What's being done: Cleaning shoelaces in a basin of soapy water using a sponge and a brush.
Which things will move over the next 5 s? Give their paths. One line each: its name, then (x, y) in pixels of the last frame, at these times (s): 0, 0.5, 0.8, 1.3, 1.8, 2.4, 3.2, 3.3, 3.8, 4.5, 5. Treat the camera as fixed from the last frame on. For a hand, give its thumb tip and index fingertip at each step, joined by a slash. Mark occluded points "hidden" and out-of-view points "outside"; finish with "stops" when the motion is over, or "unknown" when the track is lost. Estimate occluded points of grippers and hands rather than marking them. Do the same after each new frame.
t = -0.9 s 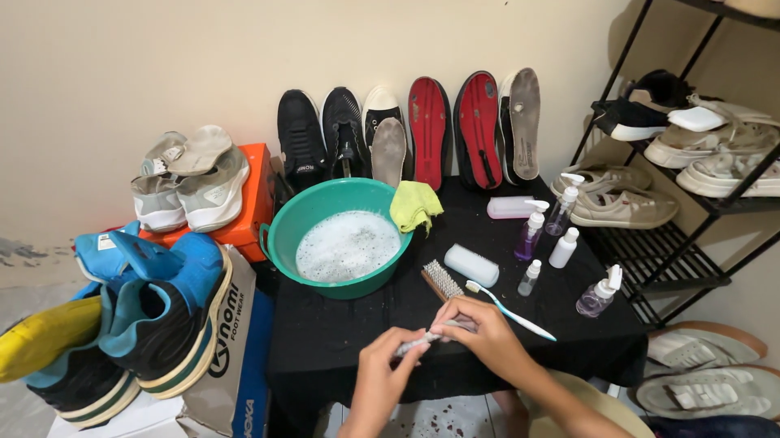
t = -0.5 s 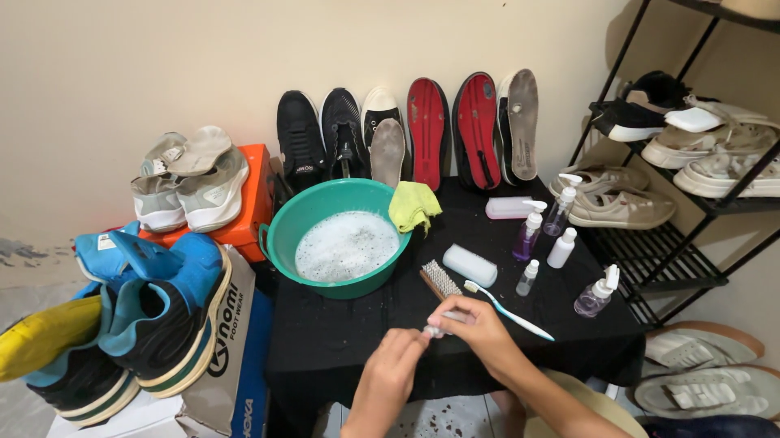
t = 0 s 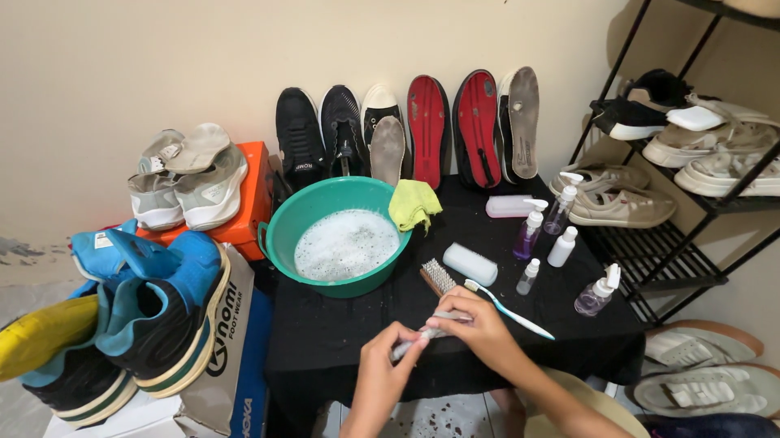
bundled gray-white shoelace: (427, 332) (436, 332) (429, 338) (436, 331) (423, 324) (358, 256) (351, 259) (353, 258) (341, 252) stops
left hand: (424, 340)/(418, 348) (429, 347)/(429, 348) (417, 340)/(427, 345) (423, 348)/(430, 337) (410, 332)/(418, 332) (350, 266)/(352, 257) (344, 265)/(349, 265) (343, 265)/(349, 265) (322, 251)/(337, 257) (336, 261)/(340, 252) (348, 257)/(346, 254)
right hand: (429, 322)/(436, 325) (437, 321)/(435, 323) (432, 331)/(433, 333) (432, 324)/(433, 327) (432, 316)/(429, 316) (360, 249)/(359, 240) (358, 252)/(357, 249) (361, 251)/(359, 248) (346, 247)/(348, 240) (352, 240)/(355, 230) (347, 244)/(344, 236)

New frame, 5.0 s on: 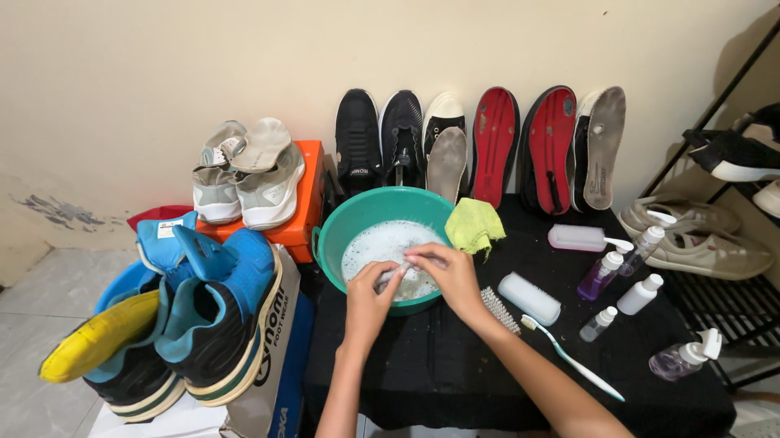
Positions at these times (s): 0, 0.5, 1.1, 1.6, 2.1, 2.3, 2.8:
right hand: (406, 259)/(404, 250) (409, 262)/(401, 254) (410, 264)/(400, 254) (413, 264)/(400, 261) (414, 268)/(401, 266) (416, 268)/(405, 267) (415, 278)/(400, 271)

